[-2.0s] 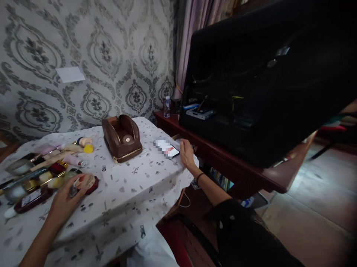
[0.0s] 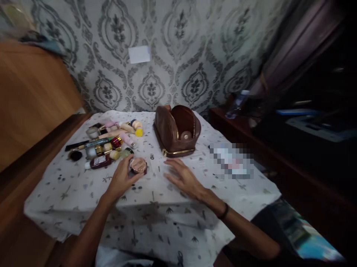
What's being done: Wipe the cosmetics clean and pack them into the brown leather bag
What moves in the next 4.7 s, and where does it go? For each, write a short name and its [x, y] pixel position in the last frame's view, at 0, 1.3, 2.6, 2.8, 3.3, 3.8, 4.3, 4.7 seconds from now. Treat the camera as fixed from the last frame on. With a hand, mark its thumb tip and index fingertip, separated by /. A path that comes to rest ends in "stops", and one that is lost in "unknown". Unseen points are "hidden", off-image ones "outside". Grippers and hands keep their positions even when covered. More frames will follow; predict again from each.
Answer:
red faceted jar with rose-gold lid: [138, 166] [142, 166] [138, 167] [140, 169] [150, 172] [140, 230] [135, 249] [134, 254]
white wipe: [131, 170] [135, 163] [126, 161] [133, 159] [147, 181] [124, 215] outside outside
left hand: [141, 172]/[134, 155] [131, 166]/[134, 162] [129, 160]/[130, 163] [134, 159]/[136, 161] [141, 187]/[148, 185] [121, 227]/[134, 210] outside outside
right hand: [166, 175]/[163, 164] [133, 176]/[140, 148] [134, 177]/[137, 150] [135, 176]/[139, 148] [137, 187]/[148, 150] [130, 264]/[141, 196] [124, 261]/[133, 224] [142, 250]/[125, 234]

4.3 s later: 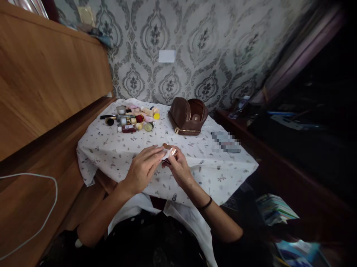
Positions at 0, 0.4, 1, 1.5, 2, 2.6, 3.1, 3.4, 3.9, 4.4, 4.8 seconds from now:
red faceted jar with rose-gold lid: [170, 154] [169, 156] [171, 163] [172, 160] [171, 165] [174, 163] [174, 166] [174, 165] [170, 161] stops
white wipe: [166, 154] [162, 161] [166, 161] [163, 160] [173, 162] stops
left hand: [160, 159]/[169, 153] [155, 163]/[164, 161] [160, 163]/[168, 162] [157, 162]/[164, 159] [166, 167]/[176, 162] stops
right hand: [167, 151]/[166, 149] [177, 148]/[161, 151] [179, 150]/[169, 155] [183, 156]/[174, 152] [176, 159]/[172, 156] [187, 154]/[172, 156] [181, 156]/[172, 158] [180, 157]/[173, 156] [176, 157]/[171, 159] [176, 156]/[170, 158] [177, 158]/[167, 162]

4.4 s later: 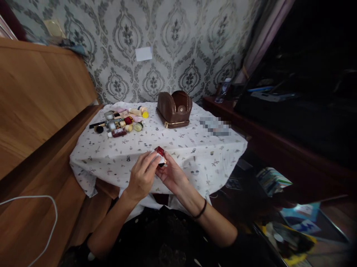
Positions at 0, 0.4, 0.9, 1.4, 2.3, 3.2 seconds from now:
red faceted jar with rose-gold lid: [161, 156] [161, 157] [163, 158] [166, 158] [183, 118] [187, 87]
white wipe: [161, 159] [159, 158] [160, 164] [153, 160] [164, 129] hidden
left hand: [155, 165]/[164, 157] [153, 163]/[161, 156] [157, 174]/[165, 164] [150, 164]/[155, 158] [165, 129]/[168, 128] [178, 114]/[176, 113]
right hand: [164, 151]/[160, 154] [165, 153]/[157, 158] [164, 157]/[162, 165] [165, 157]/[164, 170] [188, 115]/[184, 112] [186, 88]/[186, 87]

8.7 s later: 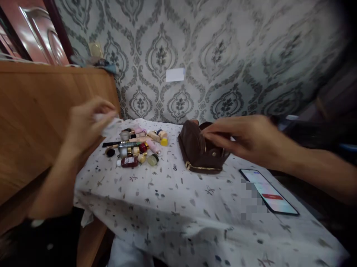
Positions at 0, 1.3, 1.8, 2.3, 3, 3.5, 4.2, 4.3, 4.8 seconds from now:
white wipe: [104, 117] hidden [155, 165] [156, 154] [171, 157] [166, 159] [167, 159] [165, 158] [164, 162]
frosted glass jar with gold lid: [126, 134] [127, 130] [169, 153] [168, 160] [169, 167] [170, 164] [169, 166] [168, 166] [169, 163]
left hand: [115, 115]/[113, 110] [133, 132]/[129, 128] [161, 167]/[160, 160] [158, 150]/[158, 149] [169, 155]/[175, 153] [171, 166]/[170, 153] [165, 163]/[168, 161] [164, 160]/[167, 159] [165, 163]/[167, 164]
right hand: [209, 135]/[207, 138] [155, 140]/[157, 134] [164, 154]/[169, 146] [163, 166]/[168, 155] [161, 171]/[164, 162] [164, 168]/[167, 156] [163, 171]/[166, 156] [162, 173]/[166, 157] [164, 168]/[169, 155]

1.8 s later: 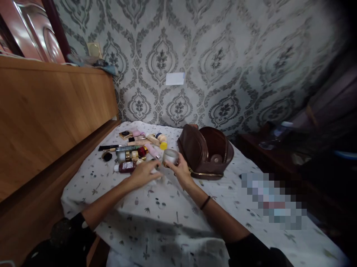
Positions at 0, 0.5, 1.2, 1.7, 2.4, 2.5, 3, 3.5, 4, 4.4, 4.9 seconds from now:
white wipe: [156, 171] [157, 160] [172, 163] [167, 164] [168, 165] [166, 164] [165, 168] [161, 163] [162, 163] [166, 166] [170, 167]
frosted glass jar with gold lid: [170, 158] [168, 165] [170, 173] [170, 170] [169, 171] [168, 172] [170, 168] [167, 171] stops
left hand: [162, 173]/[161, 165] [159, 155]/[159, 155] [171, 161]/[177, 158] [172, 172]/[171, 158] [167, 169]/[170, 166] [165, 166]/[168, 165] [167, 169]/[168, 170] [162, 162]/[164, 163] [162, 163]/[164, 163] [166, 168]/[170, 167] [166, 174]/[173, 171]
right hand: [165, 160]/[170, 151] [163, 172]/[168, 160] [162, 177]/[165, 167] [165, 174]/[167, 161] [163, 178]/[167, 161] [163, 179]/[166, 162] [165, 174]/[170, 160] [166, 179]/[166, 161] [167, 179]/[165, 163] [168, 178]/[166, 161] [170, 172]/[167, 163]

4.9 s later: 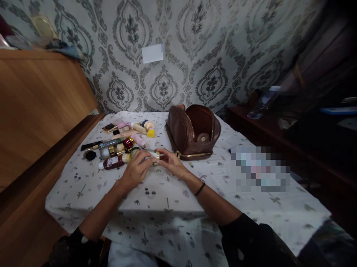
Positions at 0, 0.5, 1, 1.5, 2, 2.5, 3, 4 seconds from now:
white wipe: [154, 155] [149, 160] [140, 162] [149, 153] [144, 153] [154, 156] [155, 154] [143, 160]
frosted glass jar with gold lid: [155, 159] [157, 148] [154, 160] [151, 159] [155, 153] [158, 153] [158, 160] [153, 157]
left hand: [151, 163]/[158, 160] [150, 163]/[159, 159] [144, 154]/[145, 152] [156, 165]/[151, 149] [151, 157]/[146, 146] [149, 163]/[160, 155] [154, 153]/[159, 153] [145, 149]/[149, 147]
right hand: [155, 161]/[154, 151] [165, 147]/[160, 152] [162, 153]/[157, 155] [158, 156]/[155, 150] [155, 163]/[153, 149] [154, 162]/[155, 150] [152, 168]/[152, 155] [151, 169]/[152, 152]

